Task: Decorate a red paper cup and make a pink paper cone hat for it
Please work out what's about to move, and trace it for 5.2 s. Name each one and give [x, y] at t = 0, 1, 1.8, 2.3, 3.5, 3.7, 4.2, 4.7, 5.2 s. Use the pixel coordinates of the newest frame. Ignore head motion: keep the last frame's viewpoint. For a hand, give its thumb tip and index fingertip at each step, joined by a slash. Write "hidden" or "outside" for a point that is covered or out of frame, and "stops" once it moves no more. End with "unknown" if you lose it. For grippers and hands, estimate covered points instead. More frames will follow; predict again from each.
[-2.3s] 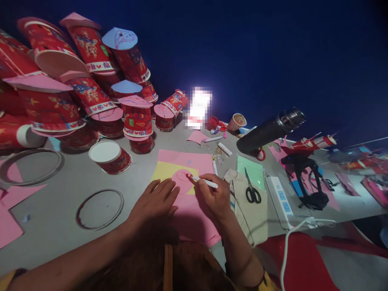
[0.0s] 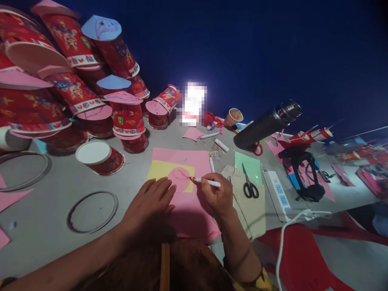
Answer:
white marker with red tip: [205, 181] [208, 164] [201, 173] [195, 175] [198, 173] [196, 173] [196, 174] [196, 176] [205, 188]
right hand: [205, 179]/[202, 183] [206, 160]/[208, 163] [199, 170]/[201, 172] [191, 175]/[192, 175] [194, 172]/[194, 174] [190, 173]/[191, 175] [192, 173]/[192, 174] [194, 176]/[192, 174] [202, 190]/[200, 184]

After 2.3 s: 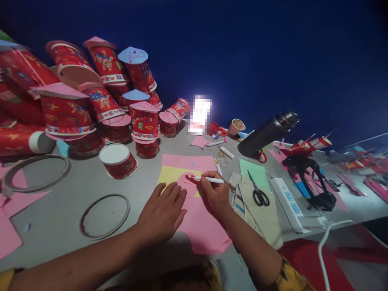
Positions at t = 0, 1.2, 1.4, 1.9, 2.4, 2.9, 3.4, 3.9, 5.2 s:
white marker with red tip: [205, 179] [208, 177] [205, 177] [206, 177] [206, 179] [216, 191] [211, 177] [203, 178] [207, 174]
right hand: [201, 178]/[201, 180] [204, 175]/[204, 178] [200, 177]/[200, 179] [202, 177]/[202, 178] [205, 180]/[202, 178] [213, 193]/[211, 187] [206, 175]/[206, 178] [198, 177]/[197, 179] [202, 171]/[202, 176]

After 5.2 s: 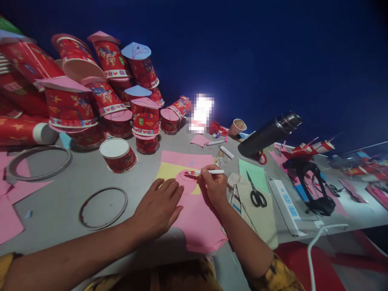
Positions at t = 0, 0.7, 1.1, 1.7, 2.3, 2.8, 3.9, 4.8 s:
white marker with red tip: [205, 172] [198, 175] [203, 172] [200, 174] [198, 174] [198, 174] [213, 182] [210, 175]
right hand: [201, 169]/[201, 174] [194, 173]/[194, 174] [199, 169]/[199, 172] [195, 172]/[195, 173] [194, 173]/[193, 175] [195, 173]/[195, 175] [211, 197]/[211, 184] [220, 173]/[213, 164]

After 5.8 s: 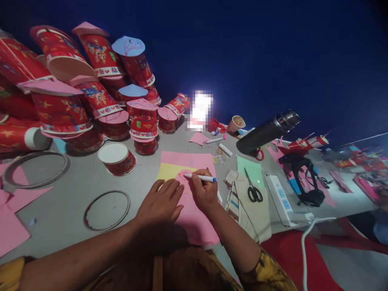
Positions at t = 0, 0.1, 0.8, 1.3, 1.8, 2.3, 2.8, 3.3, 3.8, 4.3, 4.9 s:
white marker with blue end: [200, 177] [199, 177] [197, 177] [197, 178] [198, 177] [212, 174] [207, 188] [195, 182] [196, 184] [196, 185] [203, 187]
right hand: [193, 174]/[192, 177] [191, 175]/[190, 177] [189, 175]/[188, 178] [189, 175]/[188, 178] [190, 175]/[189, 178] [206, 171]/[202, 172] [201, 184]/[199, 184] [189, 179]/[189, 179] [191, 182]/[190, 180] [192, 183]/[191, 182] [197, 183]/[195, 183]

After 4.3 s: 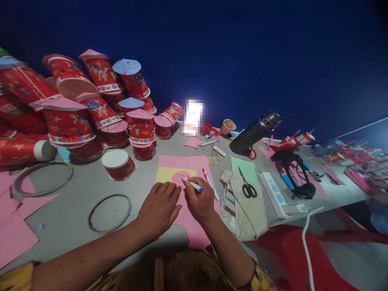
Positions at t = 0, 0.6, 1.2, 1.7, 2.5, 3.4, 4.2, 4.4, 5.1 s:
white marker with blue end: [193, 184] [199, 186] [199, 185] [193, 185] [192, 185] [193, 186] [202, 183] [203, 183] [199, 175]
left hand: [179, 203]/[181, 190] [179, 203]/[182, 192] [179, 203]/[181, 192] [179, 204]/[180, 191] [179, 204]/[181, 191] [179, 204]/[181, 191] [177, 203]/[181, 192] [178, 203]/[181, 191] [175, 189]/[174, 168]
right hand: [189, 183]/[188, 182] [193, 182]/[192, 183] [194, 180]/[193, 183] [188, 183]/[187, 183] [187, 183]/[186, 183] [188, 183]/[187, 184] [196, 179]/[196, 182] [199, 179]/[197, 180] [193, 178]/[190, 172]

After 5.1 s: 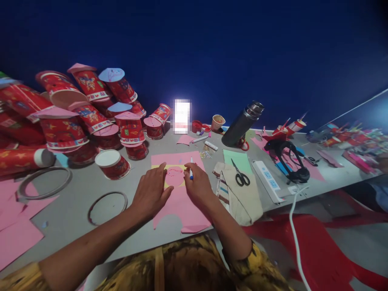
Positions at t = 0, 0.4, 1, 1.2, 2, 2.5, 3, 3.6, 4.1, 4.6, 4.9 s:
pink paper circle: [175, 176] [176, 176] [173, 177] [168, 180] [173, 161] [175, 155] [176, 167] [181, 170] [182, 172] [184, 180] [180, 169]
left hand: [169, 184]/[166, 164] [168, 184]/[165, 164] [168, 184]/[166, 163] [167, 184]/[160, 159] [177, 163]/[163, 145] [177, 164]/[167, 152] [172, 156]/[167, 162] [178, 168]/[176, 169] [181, 170]/[177, 172] [180, 168]/[175, 167] [177, 163]/[172, 162]
right hand: [186, 172]/[183, 167] [187, 169]/[183, 164] [183, 167]/[181, 164] [187, 166]/[184, 161] [180, 169]/[183, 172] [180, 166]/[182, 165] [181, 174]/[184, 174] [188, 169]/[182, 167] [187, 169]/[183, 171] [188, 169]/[183, 166] [194, 171]/[185, 167]

